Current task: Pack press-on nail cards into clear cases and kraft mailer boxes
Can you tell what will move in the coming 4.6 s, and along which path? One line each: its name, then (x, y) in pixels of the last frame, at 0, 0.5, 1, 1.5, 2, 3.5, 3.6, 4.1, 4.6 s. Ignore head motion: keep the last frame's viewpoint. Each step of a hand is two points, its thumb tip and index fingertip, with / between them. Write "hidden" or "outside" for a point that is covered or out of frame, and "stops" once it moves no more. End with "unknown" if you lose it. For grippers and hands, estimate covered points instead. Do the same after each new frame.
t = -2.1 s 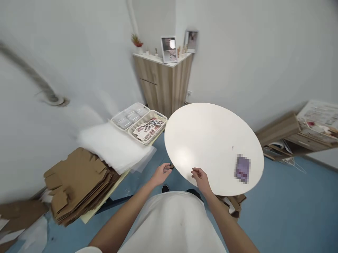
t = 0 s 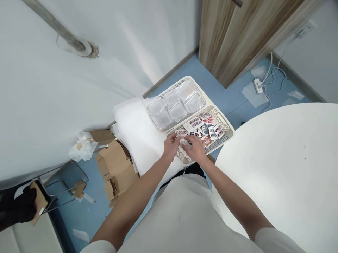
white card of pink press-on nails: (181, 134) (183, 157) (202, 213) outside outside (252, 224) (249, 219) (234, 189) (226, 176)
left hand: (180, 136)/(178, 134) (179, 161)/(176, 155) (200, 221)/(198, 202) outside outside/(259, 252) (249, 214)/(247, 201) (246, 210)/(245, 198) (225, 188)/(228, 174) (212, 182)/(219, 173)
right hand: (183, 145)/(184, 139) (186, 166)/(192, 154) (207, 221)/(205, 211) outside outside (240, 231)/(260, 227) (238, 228)/(255, 222) (229, 194)/(237, 186) (219, 181)/(227, 174)

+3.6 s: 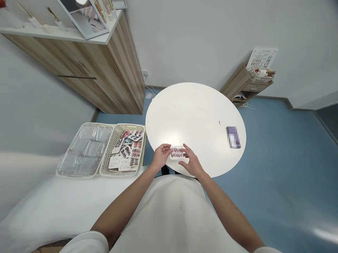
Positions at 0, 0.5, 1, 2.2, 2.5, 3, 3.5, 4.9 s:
white card of pink press-on nails: (177, 153) (169, 150) (165, 151) (160, 140) stops
left hand: (173, 150)/(171, 147) (165, 156)/(162, 148) (164, 163)/(163, 154) (160, 153)/(158, 144) (161, 155)/(157, 146) (166, 178)/(161, 170) (147, 207)/(145, 196) (73, 168)/(66, 170)
right hand: (181, 163)/(180, 150) (172, 156)/(171, 148) (168, 158)/(167, 149) (162, 153)/(162, 144) (166, 157)/(164, 146) (179, 169)/(172, 160) (162, 182)/(156, 179) (78, 162)/(72, 158)

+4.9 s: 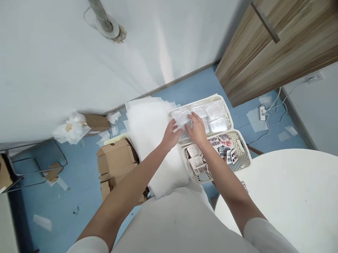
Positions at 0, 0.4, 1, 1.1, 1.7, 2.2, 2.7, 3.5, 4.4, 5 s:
clear hinged plastic case: (182, 119) (181, 118) (188, 174) (191, 190) outside outside outside outside outside outside
right hand: (187, 125)/(187, 116) (187, 123)/(186, 116) (195, 179)/(200, 170) (197, 197)/(205, 187) outside outside outside outside outside outside

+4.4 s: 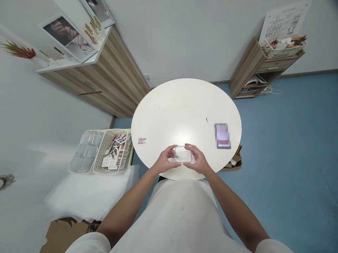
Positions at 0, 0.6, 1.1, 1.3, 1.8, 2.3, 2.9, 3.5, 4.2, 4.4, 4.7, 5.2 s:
clear hinged plastic case: (183, 154) (183, 153) (184, 155) (183, 155) (184, 154) (182, 154) (181, 152) (182, 149) stops
left hand: (181, 165)/(179, 147) (181, 164)/(177, 146) (179, 158)/(179, 154) (178, 158)/(178, 155) (177, 160)/(178, 157) (176, 161)/(177, 158) (176, 161)/(175, 157) (179, 160)/(178, 154) (167, 163)/(167, 157) (149, 159)/(150, 154) (140, 150)/(138, 141) (143, 148)/(141, 138)
right hand: (184, 164)/(184, 148) (185, 159)/(185, 147) (187, 154)/(186, 146) (186, 154)/(185, 147) (189, 146)/(186, 148) (189, 158)/(190, 152) (185, 165)/(187, 155) (185, 161)/(186, 153) (180, 156)/(180, 148) (163, 155)/(163, 147) (148, 152)/(147, 143) (148, 147)/(149, 138)

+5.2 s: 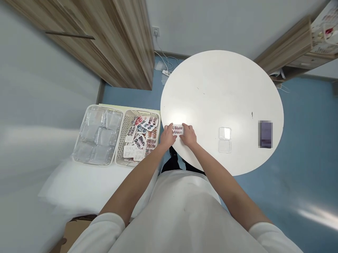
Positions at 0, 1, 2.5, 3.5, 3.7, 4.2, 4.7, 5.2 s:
white card of pink press-on nails: (177, 130) (213, 147) (224, 145) (229, 168) (227, 172) (229, 178) (234, 174) (246, 169)
clear hinged plastic case: (225, 141) (225, 141) (225, 141) (231, 163) (229, 166) (232, 174) (235, 175) (247, 170)
left hand: (176, 136)/(173, 124) (207, 152)/(209, 139) (219, 152)/(213, 140) (223, 165)/(217, 155) (221, 170)/(216, 159) (221, 171)/(217, 162) (224, 168)/(221, 161) (234, 163)/(229, 157)
right hand: (181, 136)/(182, 125) (214, 153)/(218, 140) (225, 152)/(226, 139) (233, 173)/(235, 157) (240, 171)/(234, 158) (241, 173)/(236, 162) (251, 172)/(239, 160) (256, 173)/(246, 161)

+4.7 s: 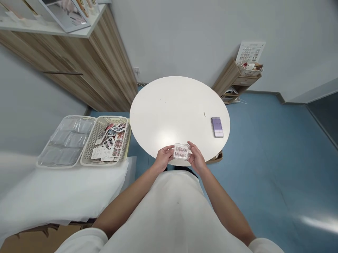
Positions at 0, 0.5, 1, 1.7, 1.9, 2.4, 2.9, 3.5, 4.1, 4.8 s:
white card of pink press-on nails: (181, 152) (189, 145) (194, 144) (175, 143) (163, 139) (143, 132) (141, 127) stops
clear hinged plastic case: (181, 152) (189, 146) (194, 144) (175, 143) (163, 139) (143, 132) (141, 128) stops
left hand: (175, 149)/(175, 147) (181, 144)/(181, 142) (191, 147)/(189, 146) (171, 146)/(170, 145) (159, 143)/(158, 141) (144, 138)/(139, 133) (141, 134)/(136, 129) (141, 134)/(135, 129) (145, 145)/(142, 141) (122, 190)/(118, 185)
right hand: (192, 147)/(187, 142) (196, 147)/(193, 143) (200, 146)/(197, 140) (179, 146)/(180, 139) (167, 141)/(170, 138) (146, 138)/(152, 132) (144, 134)/(149, 127) (143, 136)/(149, 126) (153, 152)/(155, 138) (140, 182)/(135, 174)

